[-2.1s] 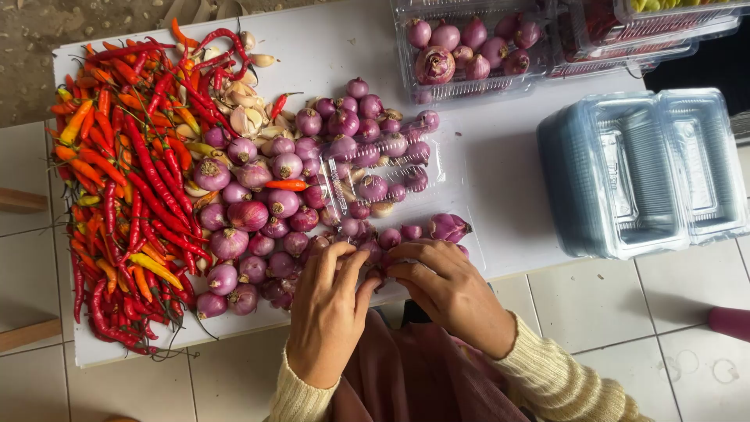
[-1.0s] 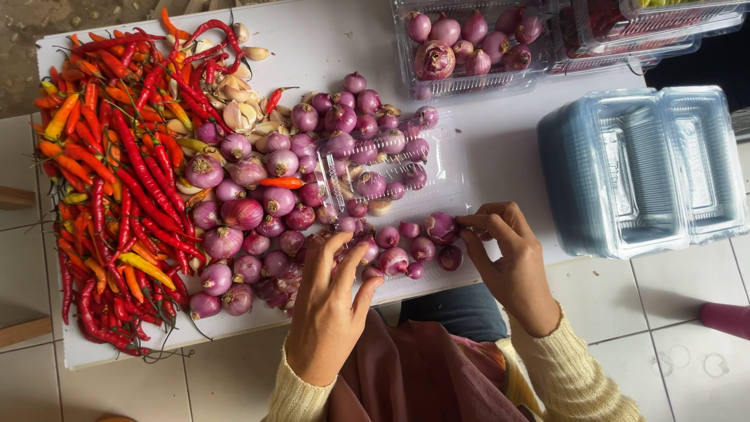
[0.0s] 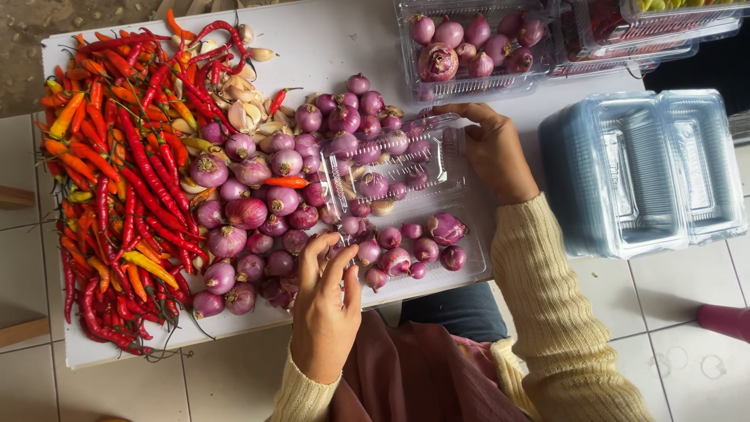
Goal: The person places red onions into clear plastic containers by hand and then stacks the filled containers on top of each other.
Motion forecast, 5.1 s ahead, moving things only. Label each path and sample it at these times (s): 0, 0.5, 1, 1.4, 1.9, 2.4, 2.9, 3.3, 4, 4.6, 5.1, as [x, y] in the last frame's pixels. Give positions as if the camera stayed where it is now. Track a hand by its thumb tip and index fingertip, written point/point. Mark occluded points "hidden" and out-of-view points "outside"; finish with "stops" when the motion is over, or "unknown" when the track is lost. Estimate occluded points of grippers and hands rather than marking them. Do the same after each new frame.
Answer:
small red onion: [431, 120] [449, 126] [468, 133] [484, 140] [446, 274] [430, 272] stops
pointed red onion: [414, 130] [414, 130] [414, 130] [414, 130] [414, 130] [414, 130] [414, 130] [414, 130] [414, 130] [466, 130] [459, 205]
round red onion: [418, 150] [418, 150] [418, 150] [418, 150] [418, 150] [418, 150] [418, 150] [418, 150] [418, 150] [442, 143] [434, 128]
left hand: [350, 269]/[356, 248] [343, 271]/[349, 250] [344, 272]/[349, 247] [395, 274]/[392, 258] [427, 267]/[408, 251] [408, 264]/[403, 246] [407, 262]/[414, 246] [415, 265]/[407, 250] [341, 263]/[340, 245] [341, 259]/[340, 243] [407, 262]/[397, 227]
right hand: [447, 139]/[432, 111] [455, 137]/[457, 128] [447, 138]/[451, 126] [483, 139]/[495, 121] [456, 288]/[449, 262] [439, 281]/[433, 259] [431, 284]/[429, 262] [437, 277]/[433, 251] [442, 134]/[432, 124] [483, 156]/[477, 129] [476, 220]/[483, 203]

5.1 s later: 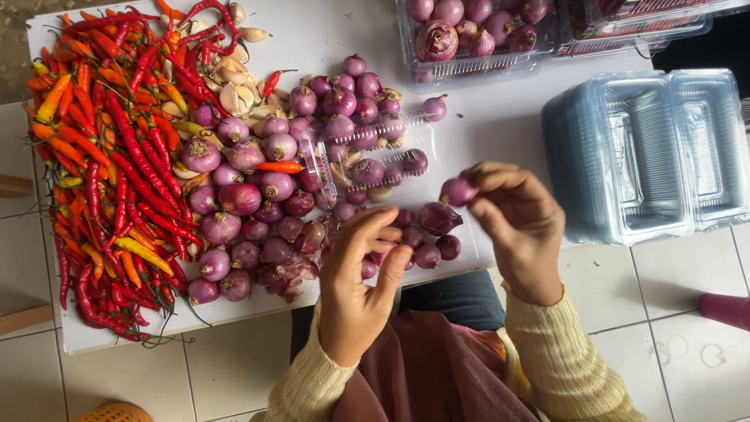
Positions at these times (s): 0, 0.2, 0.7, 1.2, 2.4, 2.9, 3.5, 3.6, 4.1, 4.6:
pointed red onion: [457, 191] [415, 236] [404, 246] [410, 245] [393, 247] [390, 254] [398, 262] [398, 262] [400, 261] hidden
left hand: [403, 249]/[392, 213] [416, 260]/[406, 218] [402, 265]/[401, 235] [409, 266]/[400, 237] [386, 264]/[387, 233] [387, 269]/[391, 234] [401, 276]/[402, 247] [400, 276]/[403, 249] [415, 274]/[390, 254] [341, 244]/[345, 232]
right hand: [474, 206]/[482, 188] [437, 250]/[442, 225] [420, 264]/[423, 236] [422, 260]/[425, 238] [413, 265]/[416, 260] [405, 274]/[410, 278] [416, 275]/[418, 263] [419, 270]/[419, 264] [427, 269]/[420, 254] [449, 214]/[446, 208]

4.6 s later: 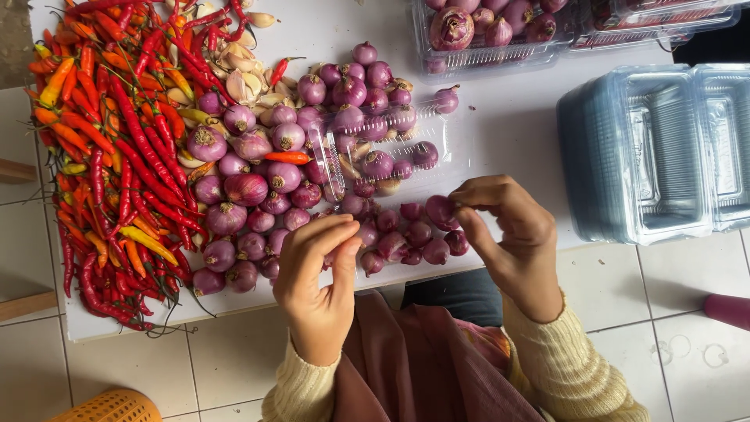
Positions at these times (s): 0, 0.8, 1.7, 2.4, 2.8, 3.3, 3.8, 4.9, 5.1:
clear plastic clamshell container: [401, 189] [401, 189] [401, 189] [401, 189] [401, 189] [425, 235] stops
large pointed red onion: [443, 212] [443, 212] [450, 213] [456, 218] stops
left hand: [350, 240]/[354, 227] [414, 240]/[412, 208] [416, 237]/[415, 229] [398, 230]/[413, 224] [337, 225]/[338, 202] [354, 256]/[348, 223] [350, 258]/[357, 237] [369, 266]/[352, 243] [371, 265]/[348, 241]
right hand: [461, 211]/[457, 205] [469, 193]/[456, 190] [451, 219]/[449, 199] [441, 215]/[418, 209] [495, 162]/[499, 125] [503, 224]/[479, 206] [471, 312]/[472, 306] [538, 268]/[528, 272] [520, 257]/[510, 224]

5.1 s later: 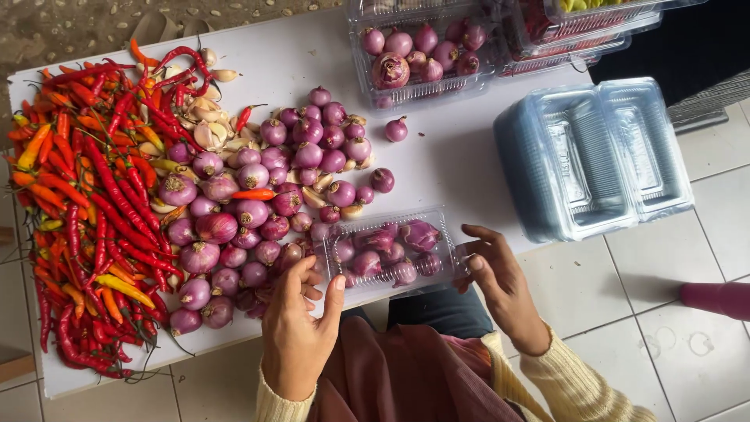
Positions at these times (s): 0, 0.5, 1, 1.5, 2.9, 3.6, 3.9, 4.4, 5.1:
clear plastic clamshell container: [387, 251] [388, 255] [443, 32] outside [431, 26] [434, 33] stops
large pointed red onion: [421, 236] [421, 236] hidden hidden hidden outside stops
left hand: [340, 282]/[316, 262] [342, 289]/[330, 259] [350, 72]/[315, 23] outside outside/[365, 28] [365, 43]/[347, 13] [367, 40]/[350, 14] [348, 60]/[330, 35] [549, 218]/[536, 206]
right hand: [475, 258]/[466, 230] [456, 268]/[448, 250] [582, 56]/[573, 10] outside [523, 65]/[506, 49] [524, 62]/[514, 36] [529, 58]/[522, 31] [630, 125]/[612, 67] [557, 236]/[574, 205]

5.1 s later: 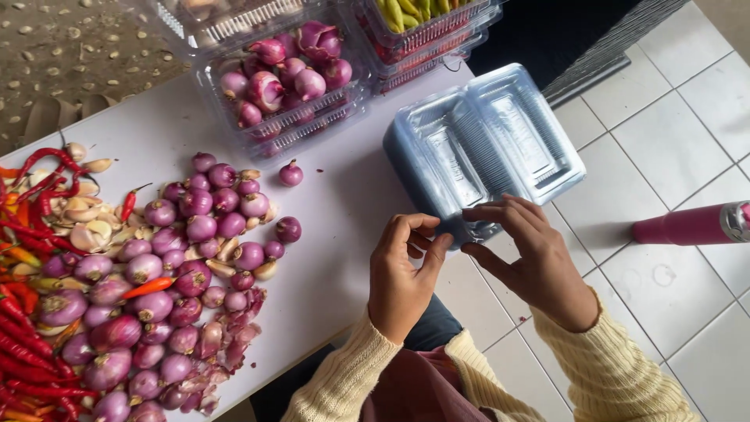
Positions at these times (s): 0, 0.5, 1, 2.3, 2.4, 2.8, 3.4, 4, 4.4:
clear plastic clamshell container: [492, 147] [488, 149] [478, 165] [286, 285] [287, 285] [284, 280] [282, 290] stops
round red onion: [291, 175] [291, 175] [291, 175] [291, 175] [291, 175] [290, 174] [300, 236] [252, 335] [250, 336]
left hand: [448, 234]/[434, 223] [459, 227]/[441, 217] [380, 266]/[408, 239] [255, 356]/[253, 354] [254, 357]/[250, 352] [255, 357]/[252, 353] [252, 356]/[251, 352] [252, 355]/[245, 328] [249, 357]/[240, 332]
right hand: [460, 248]/[465, 216] [480, 234]/[481, 231] [558, 252]/[542, 236] [344, 205]/[333, 189] [333, 187]/[317, 170] [302, 179]/[282, 176] [292, 263]/[300, 251] [259, 352]/[235, 338] [338, 203]/[315, 188]

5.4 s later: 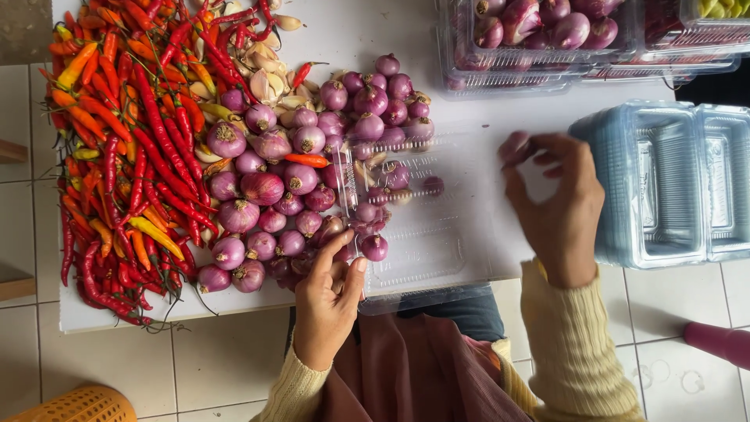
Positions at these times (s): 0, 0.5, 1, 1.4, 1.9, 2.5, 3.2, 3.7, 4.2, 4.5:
clear plastic clamshell container: [409, 220] [413, 220] [415, 220] [414, 220] [396, 229] [402, 223] [432, 210] [431, 212] [428, 216] [423, 222]
round red onion: [374, 247] [374, 247] [374, 247] [374, 247] [360, 259] [366, 250] [390, 240] stops
dark red onion: [514, 149] [402, 247] [403, 246] [404, 246] [390, 257] [387, 269] [403, 262] stops
tiny red onion: [432, 185] [432, 185] [432, 185] [432, 185] [432, 185] [500, 174] [413, 238] [409, 242] [425, 256] [425, 256]
left hand: [362, 265]/[354, 234] [364, 265]/[352, 233] [365, 266]/[353, 233] [364, 267]/[352, 234] [347, 277]/[336, 246] [356, 269]/[337, 236] [384, 257]/[365, 220] [390, 262]/[366, 219] [385, 260]/[363, 222] [387, 262]/[365, 225]
right hand: [504, 174]/[530, 147] [408, 256]/[408, 236] [410, 258]/[403, 231] [407, 264]/[407, 231] [471, 196]/[467, 171] [490, 187]/[498, 172] [425, 264]/[411, 235] [412, 270]/[409, 244] [399, 120]/[400, 110] [371, 83]/[377, 82]

